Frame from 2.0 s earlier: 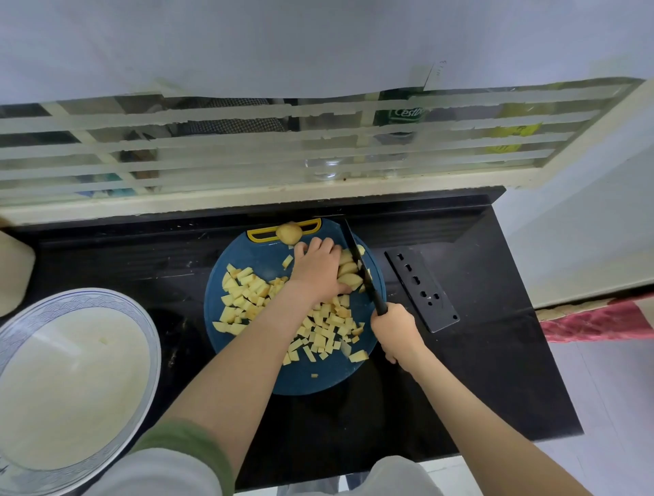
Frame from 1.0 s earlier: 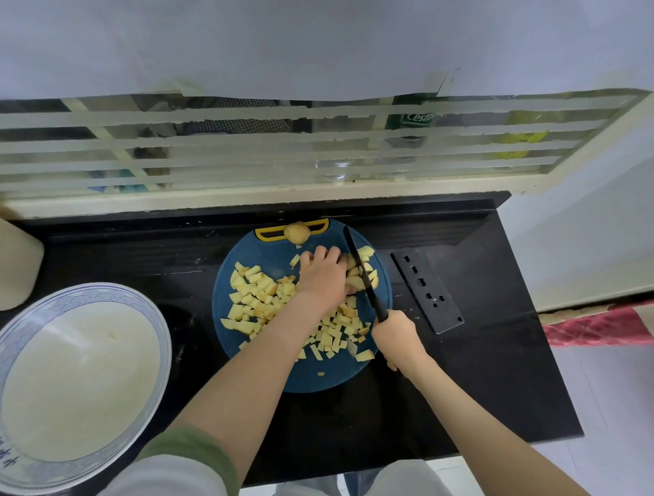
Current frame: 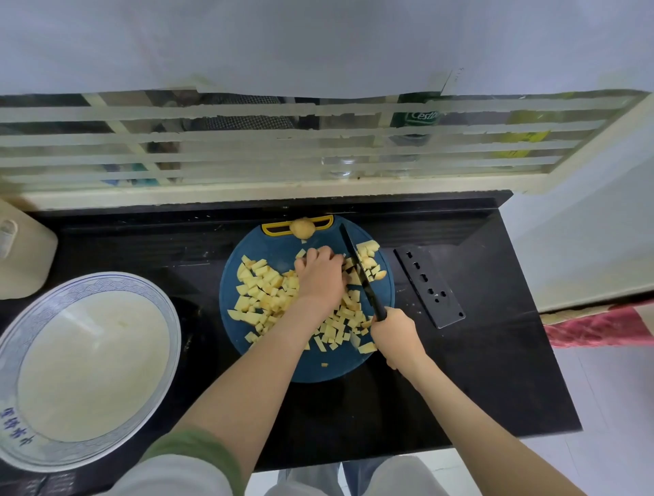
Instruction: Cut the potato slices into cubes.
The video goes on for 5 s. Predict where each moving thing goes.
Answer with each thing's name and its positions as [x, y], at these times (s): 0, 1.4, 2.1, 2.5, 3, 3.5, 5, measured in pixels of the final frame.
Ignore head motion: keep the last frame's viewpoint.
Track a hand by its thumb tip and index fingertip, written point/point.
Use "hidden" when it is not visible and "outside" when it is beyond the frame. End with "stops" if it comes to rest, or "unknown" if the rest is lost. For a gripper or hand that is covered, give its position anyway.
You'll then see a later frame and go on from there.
black kitchen knife: [368, 288] [368, 290] [346, 300] [348, 308] [368, 315] [366, 313] [384, 276]
left hand: [347, 268]/[342, 253] [323, 266]/[329, 239] [320, 280]/[315, 266] [327, 293]/[325, 280] [338, 301]/[346, 295] [300, 279]/[290, 272] [372, 318]/[356, 266]
right hand: [378, 320]/[371, 326] [382, 313]/[380, 323] [374, 312]/[370, 305] [377, 322]/[372, 311] [397, 333]/[388, 319] [398, 334]/[390, 321] [400, 303]/[395, 304]

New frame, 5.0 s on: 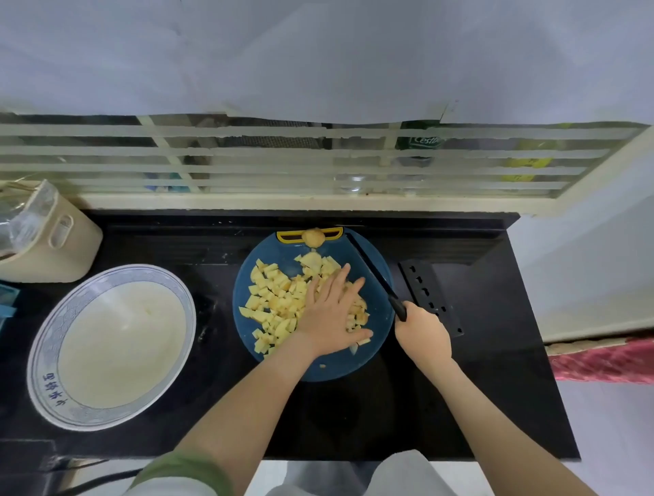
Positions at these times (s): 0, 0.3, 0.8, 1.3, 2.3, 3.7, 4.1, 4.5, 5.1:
black kitchen knife: [385, 286] [388, 285] [385, 284] [369, 303] [383, 292] [372, 282] [378, 289] [373, 292] [400, 279]
rounded potato chunk: [314, 237] [316, 237] hidden hidden [367, 280] [367, 276] [364, 279] [366, 280] [371, 266]
left hand: [370, 325]/[359, 275] [310, 238]/[306, 227] [320, 240]/[310, 225] [283, 236]/[281, 229] [352, 273]/[354, 268] [351, 273]/[355, 271] [349, 279]/[350, 273] [344, 275]/[346, 268] [367, 269]/[357, 256]
right hand: [398, 313]/[394, 314] [399, 307]/[396, 316] [396, 309]/[392, 316] [379, 324]/[375, 332] [387, 321]/[384, 328] [379, 310]/[376, 314] [380, 314]/[376, 322] [381, 322]/[376, 325] [403, 310]/[397, 318]

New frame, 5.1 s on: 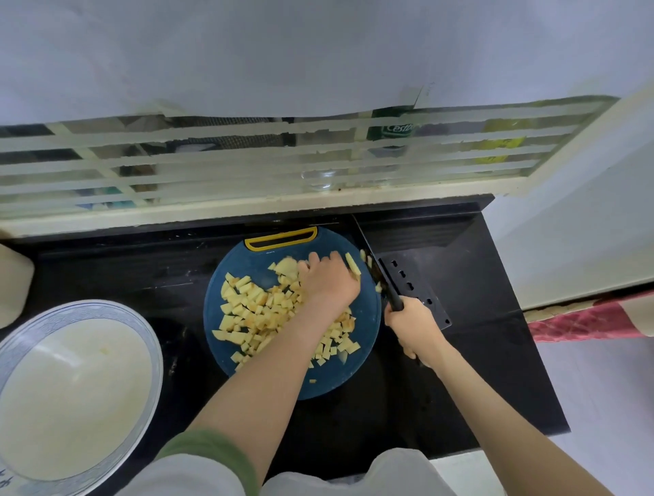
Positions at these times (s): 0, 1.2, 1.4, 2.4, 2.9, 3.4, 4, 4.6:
black kitchen knife: [384, 278] [387, 287] [386, 285] [387, 280] [394, 281] [383, 289] [379, 290] [359, 285]
rounded potato chunk: [352, 266] [358, 277] [362, 278] [356, 283] [364, 284] [360, 287] [350, 283] [347, 282]
left hand: [349, 271]/[336, 258] [362, 274]/[346, 257] [374, 285]/[354, 261] [337, 264]/[330, 260] [375, 285]/[366, 269] [366, 277]/[346, 262] [352, 283]/[342, 267] [351, 283]/[342, 272]
right hand: [390, 311]/[386, 319] [393, 318]/[388, 324] [389, 318]/[384, 322] [384, 308]/[383, 305] [394, 309]/[388, 308] [385, 317]/[379, 320] [376, 319]/[371, 323] [368, 313]/[364, 319]

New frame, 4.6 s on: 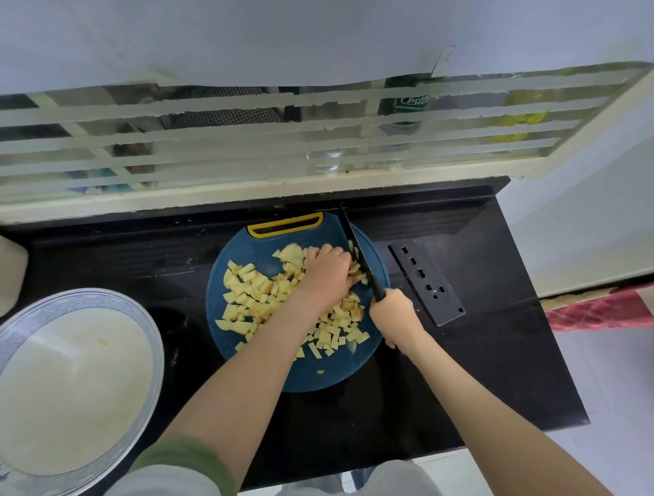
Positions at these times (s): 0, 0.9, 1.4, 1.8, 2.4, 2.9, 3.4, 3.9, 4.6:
black kitchen knife: [368, 272] [363, 279] [359, 275] [343, 271] [335, 294] [344, 315] [366, 281] [372, 262] [373, 269]
left hand: [360, 271]/[349, 260] [350, 268]/[346, 264] [329, 275]/[340, 257] [303, 308]/[329, 274] [298, 298]/[313, 279] [320, 301]/[328, 281] [258, 237]/[261, 242] [298, 253]/[291, 247] [310, 245]/[325, 234]
right hand: [377, 302]/[373, 308] [374, 311]/[369, 318] [371, 303]/[373, 314] [350, 321]/[350, 314] [364, 316]/[360, 321] [375, 324]/[367, 314] [406, 303]/[402, 298] [391, 291]/[392, 292] [390, 295]/[390, 297]

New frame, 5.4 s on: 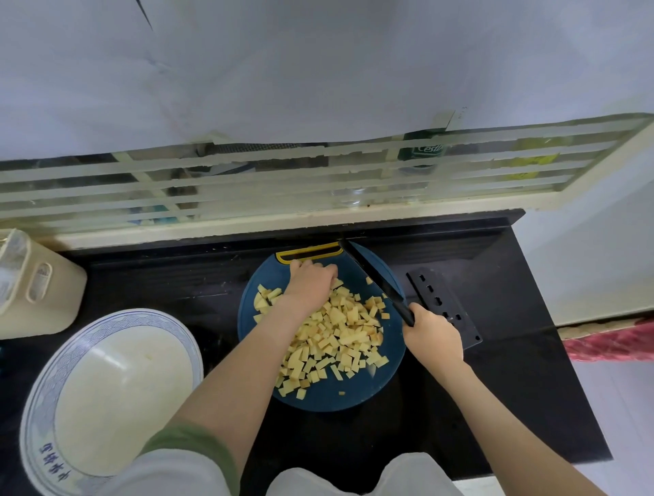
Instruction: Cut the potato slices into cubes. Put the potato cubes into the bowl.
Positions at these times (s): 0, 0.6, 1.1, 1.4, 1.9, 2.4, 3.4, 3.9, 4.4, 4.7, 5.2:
black kitchen knife: [392, 294] [392, 296] [401, 299] [378, 319] [417, 304] [454, 314] stops
flat potato slice: [313, 284] [313, 284] [313, 284] [313, 284] [313, 284] [313, 284] [313, 284] [308, 281] [300, 277] [315, 284] hidden
left hand: [328, 271]/[333, 275] [332, 273]/[329, 271] [334, 279]/[340, 260] [312, 288]/[319, 268] [324, 301]/[325, 278] [361, 302]/[360, 279] [319, 337]/[288, 302] [274, 320]/[274, 288] [296, 281]/[297, 277] [320, 288]/[313, 299] [305, 312]/[299, 290]
right hand: [407, 320]/[406, 321] [405, 323]/[404, 322] [410, 327]/[409, 323] [392, 346]/[386, 345] [430, 330]/[440, 332] [460, 331]/[480, 339] [381, 339]/[387, 280] [311, 281]/[314, 256] [299, 273]/[296, 273] [321, 277]/[319, 280] [323, 316]/[331, 287]

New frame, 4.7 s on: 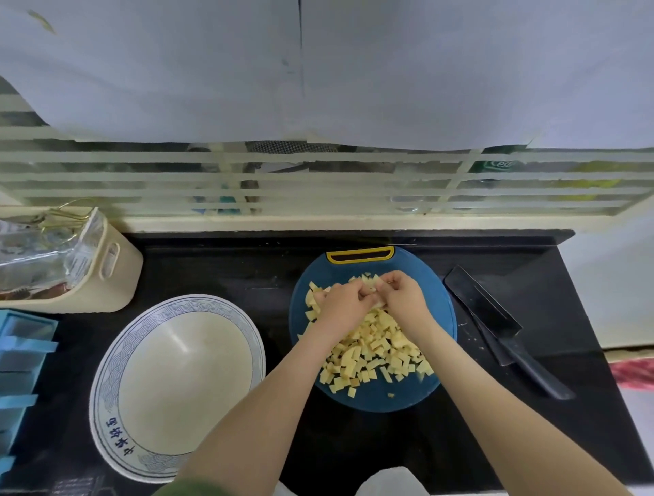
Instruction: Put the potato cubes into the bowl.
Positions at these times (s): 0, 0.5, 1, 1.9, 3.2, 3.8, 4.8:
handful of potato cubes: hidden hidden hidden [379, 314] [195, 373] stops
left hand: [377, 290]/[370, 300] [359, 312]/[351, 290] [357, 312]/[354, 289] [350, 314]/[356, 290] [126, 399]/[146, 358] [287, 331]/[300, 304] [310, 326]/[314, 305]
right hand: [377, 279]/[376, 282] [376, 317]/[382, 290] [385, 312]/[380, 294] [375, 333]/[375, 294] [167, 380]/[180, 355] [349, 354]/[382, 293] [390, 312]/[397, 312]

